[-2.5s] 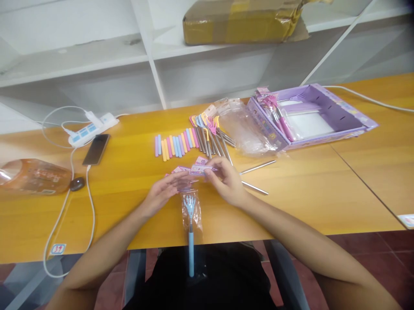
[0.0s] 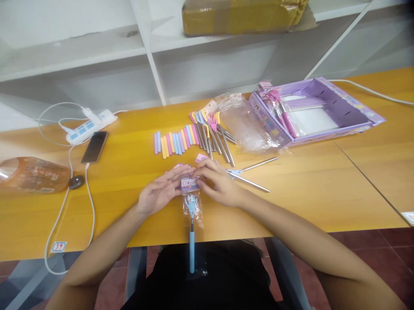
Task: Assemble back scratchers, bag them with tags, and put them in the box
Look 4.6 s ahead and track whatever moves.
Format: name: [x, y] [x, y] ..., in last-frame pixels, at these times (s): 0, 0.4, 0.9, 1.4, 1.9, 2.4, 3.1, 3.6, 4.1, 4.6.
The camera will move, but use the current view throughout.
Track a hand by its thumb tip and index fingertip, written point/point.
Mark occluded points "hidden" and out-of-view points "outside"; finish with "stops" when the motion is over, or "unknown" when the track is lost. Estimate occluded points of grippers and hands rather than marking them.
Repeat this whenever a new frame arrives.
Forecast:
blue back scratcher in clear bag: [192, 229] [192, 227] [191, 228] [186, 229] [185, 229] [187, 230] [189, 233] [189, 233] [190, 230] [184, 193]
pink and purple paper tag: [189, 184] [188, 180] [188, 181] [187, 183] [185, 182] [187, 182] [189, 185] [190, 188] [192, 185] [159, 161]
left hand: [167, 181]/[188, 167] [178, 187]/[184, 168] [188, 186]/[191, 176] [188, 187]/[190, 180] [188, 187]/[189, 181] [189, 187]/[189, 183] [190, 190]/[187, 191] [190, 194]/[189, 193] [192, 203]/[189, 191] [178, 177]/[174, 168]
right hand: [200, 181]/[191, 179] [200, 180]/[187, 173] [199, 184]/[185, 176] [200, 190]/[184, 182] [202, 191]/[190, 194] [192, 186]/[190, 175] [194, 190]/[185, 179] [196, 192]/[184, 182] [199, 189]/[188, 181] [194, 214]/[196, 209]

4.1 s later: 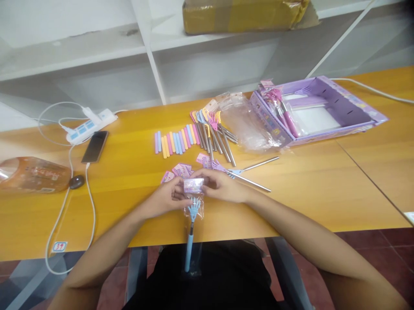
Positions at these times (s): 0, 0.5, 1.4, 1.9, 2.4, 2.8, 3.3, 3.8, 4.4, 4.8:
blue back scratcher in clear bag: [191, 230] [185, 193] [325, 79] [308, 99] [296, 114] stops
pink and purple paper tag: [193, 185] [160, 161] [332, 39] hidden hidden hidden hidden hidden hidden hidden
purple handle grip: [156, 143] [156, 143] [156, 143] [156, 143] [156, 143] [156, 143] [156, 143] [153, 143] [142, 153] [176, 174]
telescopic metal rod with purple claw: [245, 179] [245, 179] [245, 179] [245, 179] [245, 179] [245, 179] [245, 179] [240, 172] [237, 155] [236, 155]
left hand: [193, 203]/[190, 190] [178, 177]/[174, 168] [172, 178]/[175, 177] [177, 181]/[178, 181] [181, 186]/[182, 187] [173, 182]/[177, 182] [156, 159]/[156, 146] [159, 157]/[158, 146] [145, 162]/[145, 152] [176, 175]/[184, 165]
right hand: [200, 189]/[189, 181] [195, 214]/[197, 209] [317, 94]/[322, 91] unknown

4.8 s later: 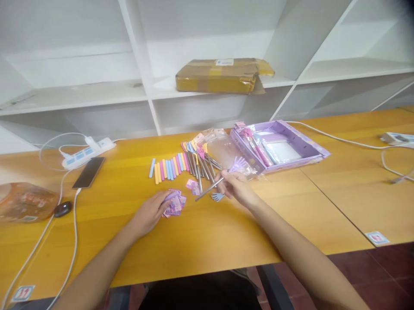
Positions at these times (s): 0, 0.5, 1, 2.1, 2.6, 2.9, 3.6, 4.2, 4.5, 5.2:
purple handle grip: [168, 199] [176, 203] [169, 200] [169, 200] [168, 204] [168, 205] [172, 205] [170, 204] [173, 206] [174, 208]
telescopic metal rod with purple claw: [218, 182] [211, 187] [204, 191] [203, 188] [202, 191] [202, 195] [205, 190] [203, 193] [203, 196] [202, 199]
left hand: [169, 199]/[176, 190] [171, 207]/[181, 198] [168, 205]/[175, 198] [165, 204]/[172, 199] [166, 206]/[170, 204] [167, 208]/[171, 205] [171, 207]/[173, 203] [172, 207]/[168, 199] [173, 209]/[171, 202] [173, 210]/[172, 202]
right hand: [223, 170]/[217, 182] [217, 176]/[211, 186] [213, 182]/[203, 190] [226, 170]/[211, 184] [221, 177]/[206, 188] [217, 183]/[196, 188] [225, 171]/[207, 178] [220, 178]/[207, 190] [217, 183]/[203, 195] [213, 190]/[199, 203]

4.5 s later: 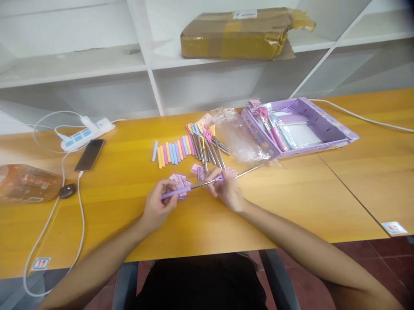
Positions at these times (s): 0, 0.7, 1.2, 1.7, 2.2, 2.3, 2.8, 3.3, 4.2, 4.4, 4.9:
purple handle grip: [176, 193] [177, 195] [179, 195] [179, 197] [177, 189] [173, 189] [180, 224] [174, 232] [120, 214] [120, 213] [118, 224]
telescopic metal rod with purple claw: [209, 183] [208, 187] [208, 189] [208, 190] [208, 180] [205, 177] [210, 226] [202, 230] [212, 215] [214, 213] [216, 218]
left hand: [176, 195]/[174, 188] [176, 196]/[175, 189] [178, 197]/[177, 190] [179, 199]/[179, 192] [175, 191]/[178, 188] [172, 190]/[176, 187] [183, 227]/[177, 228] [184, 228]/[182, 233] [122, 206]/[122, 209] [117, 210]/[117, 215] [123, 220]/[114, 228]
right hand: [225, 169]/[209, 182] [221, 176]/[205, 190] [219, 178]/[205, 192] [218, 181]/[203, 193] [221, 175]/[205, 178] [222, 178]/[210, 175] [217, 231]/[212, 226] [212, 230]/[205, 230] [306, 221]/[295, 215] [304, 216]/[295, 209] [310, 213]/[304, 208]

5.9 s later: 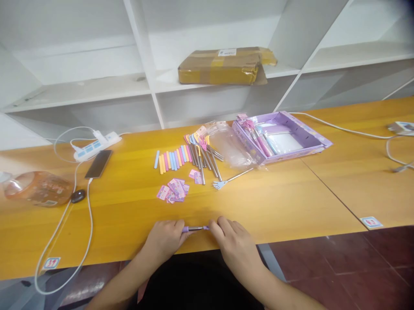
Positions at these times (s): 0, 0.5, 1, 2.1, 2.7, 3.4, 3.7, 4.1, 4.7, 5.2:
purple handle grip: [184, 229] [182, 228] [172, 222] [126, 228] [167, 217] [189, 216] [190, 216] [191, 216] [152, 218] [140, 220]
telescopic metal rod with purple claw: [202, 228] [199, 228] [201, 219] [224, 220] [220, 209] [206, 214] [206, 214] [207, 213] [216, 213] [224, 218]
left hand: [189, 229]/[180, 231] [188, 230]/[177, 230] [174, 216]/[167, 226] [131, 218]/[122, 231] [164, 213]/[160, 220] [183, 215]/[183, 220] [182, 215]/[183, 219] [184, 214]/[183, 220] [145, 214]/[145, 221] [137, 214]/[136, 221]
right hand: [223, 228]/[211, 227] [216, 230]/[209, 233] [229, 218]/[222, 221] [312, 211]/[313, 209] [266, 208]/[264, 205] [222, 216]/[219, 219] [221, 215]/[219, 218] [220, 213]/[218, 216] [278, 209]/[283, 213] [306, 216]/[308, 221]

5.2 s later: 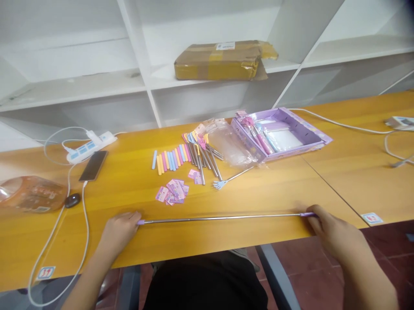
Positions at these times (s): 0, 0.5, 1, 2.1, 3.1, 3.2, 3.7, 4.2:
purple handle grip: [139, 223] [145, 216] [172, 213] [157, 179] [171, 185] [175, 189] [174, 196] [195, 180]
telescopic metal rod with purple claw: [225, 218] [222, 210] [212, 201] [169, 164] [177, 166] [183, 171] [185, 175] [212, 163]
empty clear plastic bag: hidden hidden hidden [223, 142] [199, 152] [187, 159] [173, 172] [143, 166]
left hand: [136, 217]/[135, 224] [142, 214]/[142, 219] [170, 211]/[168, 213] [162, 176]/[163, 183] [177, 188]/[183, 191] [179, 192]/[187, 196] [185, 203]/[185, 206] [163, 183]/[163, 188]
right hand: [307, 213]/[309, 217] [295, 207]/[295, 210] [249, 191]/[251, 195] [225, 144]/[233, 142] [194, 165]/[204, 169] [187, 173]/[195, 178] [186, 185]/[182, 186] [204, 169]/[203, 172]

